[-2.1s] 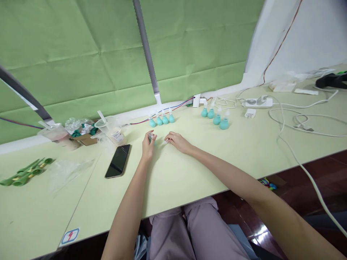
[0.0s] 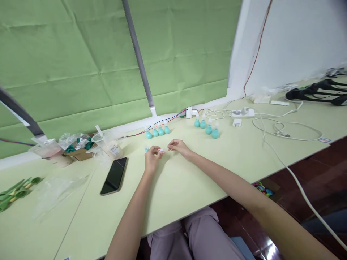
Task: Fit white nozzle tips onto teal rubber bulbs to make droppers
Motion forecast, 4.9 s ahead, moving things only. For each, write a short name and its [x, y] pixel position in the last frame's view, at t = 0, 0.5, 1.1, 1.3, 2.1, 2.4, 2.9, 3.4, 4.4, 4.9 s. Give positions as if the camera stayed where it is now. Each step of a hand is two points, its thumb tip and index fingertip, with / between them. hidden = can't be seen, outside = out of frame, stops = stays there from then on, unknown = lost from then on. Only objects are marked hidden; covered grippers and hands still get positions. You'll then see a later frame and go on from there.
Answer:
teal rubber bulb: [146, 151] [146, 151] [146, 151] [146, 151] [146, 151] [146, 151] [146, 151] [146, 151] [167, 156] [162, 153]
small white cap: [162, 152] [164, 152] [164, 150] [166, 152] [173, 154] [169, 152] [168, 152] [165, 147] [168, 145] [169, 146]
left hand: [165, 151]/[161, 150] [168, 152]/[163, 151] [166, 151]/[163, 151] [169, 152]/[165, 152] [169, 155]/[174, 156] [167, 154]/[169, 154] [168, 153]/[167, 154] [164, 149]/[165, 150] [168, 151]/[166, 151] [168, 151]/[169, 149]
right hand: [167, 147]/[169, 146] [164, 148]/[166, 149] [165, 149]/[166, 148] [168, 150]/[167, 148] [174, 155]/[173, 154] [171, 152]/[172, 152] [170, 151]/[168, 151] [166, 147]/[164, 145] [170, 144]/[170, 140] [171, 146]/[173, 143]

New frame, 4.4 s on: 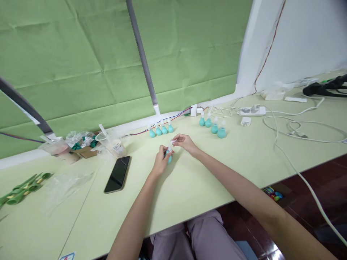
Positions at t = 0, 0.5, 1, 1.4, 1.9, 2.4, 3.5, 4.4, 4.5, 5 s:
teal rubber bulb: [169, 157] [164, 153] hidden hidden hidden [164, 153] [174, 146] [177, 125] stops
small white cap: [171, 144] [172, 146] [175, 149] [177, 150] [175, 148] [160, 137] [178, 132] [177, 119] stops
left hand: [171, 151]/[169, 151] [171, 150]/[172, 148] [174, 154]/[175, 151] [175, 154]/[177, 152] [174, 151]/[176, 148] [162, 144]/[163, 142] [147, 146]/[151, 146] [156, 145]/[161, 147] [157, 146]/[161, 147] [159, 146]/[164, 149]
right hand: [172, 143]/[173, 139] [174, 146]/[176, 143] [177, 149]/[178, 147] [178, 150]/[179, 148] [176, 148]/[175, 145] [167, 155]/[161, 150] [174, 147]/[174, 145] [177, 127]/[177, 124] stops

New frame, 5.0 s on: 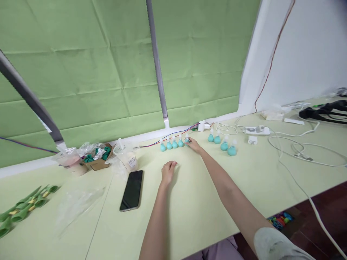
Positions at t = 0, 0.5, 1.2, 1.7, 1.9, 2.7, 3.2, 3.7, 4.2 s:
teal rubber bulb: [232, 151] [232, 151] [232, 151] [204, 157] [179, 165] [159, 167] [158, 165] [165, 168] [165, 168]
small white cap: [235, 142] [235, 142] [221, 145] [210, 148] [186, 159] [192, 160] [188, 163] [185, 163] [183, 164]
white nozzle tip: hidden hidden hidden hidden [183, 160] [155, 162] [154, 161] [159, 162] [159, 162]
left hand: [174, 162]/[177, 165] [175, 162]/[178, 165] [175, 162]/[178, 165] [183, 163]/[178, 155] [183, 164]/[182, 159] [158, 161]/[155, 160] [162, 162]/[154, 159] [185, 167]/[184, 160] [182, 167]/[182, 161]
right hand: [186, 144]/[185, 139] [186, 143]/[185, 140] [218, 131]/[218, 128] [209, 152]/[207, 150] [186, 160]/[186, 158] [190, 161]/[185, 157] [191, 164]/[186, 161] [188, 166]/[187, 161] [186, 165]/[185, 163]

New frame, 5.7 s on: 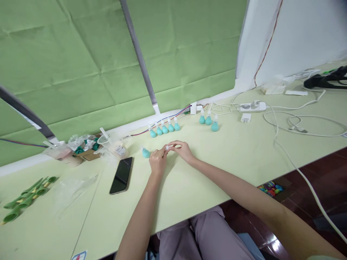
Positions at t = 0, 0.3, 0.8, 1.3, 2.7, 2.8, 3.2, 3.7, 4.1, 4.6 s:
teal rubber bulb: [146, 153] [146, 153] [146, 153] [146, 153] [169, 156] [168, 156] [164, 156] [169, 156] stops
white nozzle tip: [143, 149] [143, 149] [143, 149] hidden [170, 151] [170, 151] [166, 151] [171, 151] stops
left hand: [167, 150]/[166, 146] [168, 151]/[168, 145] [166, 153]/[167, 152] [157, 147]/[146, 141] [172, 154]/[171, 150] [171, 154]/[171, 150] [167, 154]/[166, 149] [172, 155]/[171, 149] stops
right hand: [169, 147]/[168, 146] [170, 147]/[171, 146] [178, 147]/[176, 147] [177, 149]/[176, 149] [174, 149]/[173, 150] [174, 149]/[173, 150] [175, 145]/[174, 145] [174, 149]/[173, 150] stops

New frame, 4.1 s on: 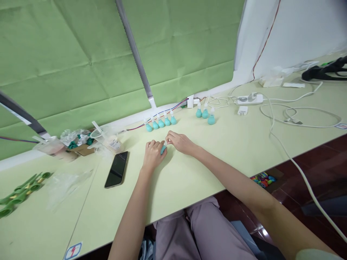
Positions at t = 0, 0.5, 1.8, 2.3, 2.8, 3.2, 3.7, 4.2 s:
teal rubber bulb: [163, 149] [164, 150] [164, 150] [164, 150] [157, 147] [147, 144] [154, 145] [163, 146]
white nozzle tip: [165, 144] [166, 145] [166, 145] [167, 145] [160, 141] [146, 138] [157, 139] [167, 140]
left hand: [166, 148]/[165, 143] [167, 148]/[166, 143] [167, 148]/[167, 145] [167, 149]/[167, 144] [161, 145]/[160, 140] [149, 141]/[146, 137] [159, 143]/[156, 137] [168, 145]/[165, 137]
right hand: [167, 141]/[168, 142] [170, 142]/[168, 144] [168, 144]/[169, 144] [167, 144]/[168, 144] [177, 124]/[178, 126] [179, 139]/[178, 138] [175, 135]/[172, 133] [168, 142]/[165, 137]

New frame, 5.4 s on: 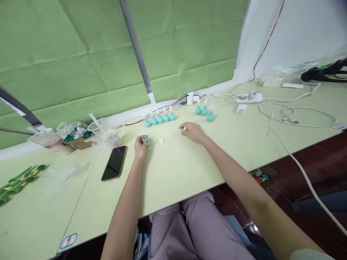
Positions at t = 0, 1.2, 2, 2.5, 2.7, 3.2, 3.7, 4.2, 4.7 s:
teal rubber bulb: [146, 142] [150, 138] [160, 140] [161, 142] [162, 142] [163, 141] [160, 139] [156, 139] [160, 142]
white nozzle tip: [179, 133] [173, 129] [168, 136] [168, 139] [168, 139] [167, 138] [165, 134] [159, 135] [164, 138]
left hand: [149, 138]/[146, 137] [154, 138]/[154, 134] [165, 141]/[164, 137] [166, 142]/[165, 139] [166, 142]/[166, 139] [165, 142]/[162, 127] [164, 138]/[159, 126] [160, 138]/[160, 133] [165, 139]/[165, 135]
right hand: [183, 133]/[179, 129] [171, 132]/[172, 127] [167, 137]/[165, 135] [167, 140]/[164, 140] [167, 140]/[164, 139] [166, 141]/[165, 134] [166, 136]/[165, 128] [177, 136]/[176, 135] [164, 137]/[163, 137]

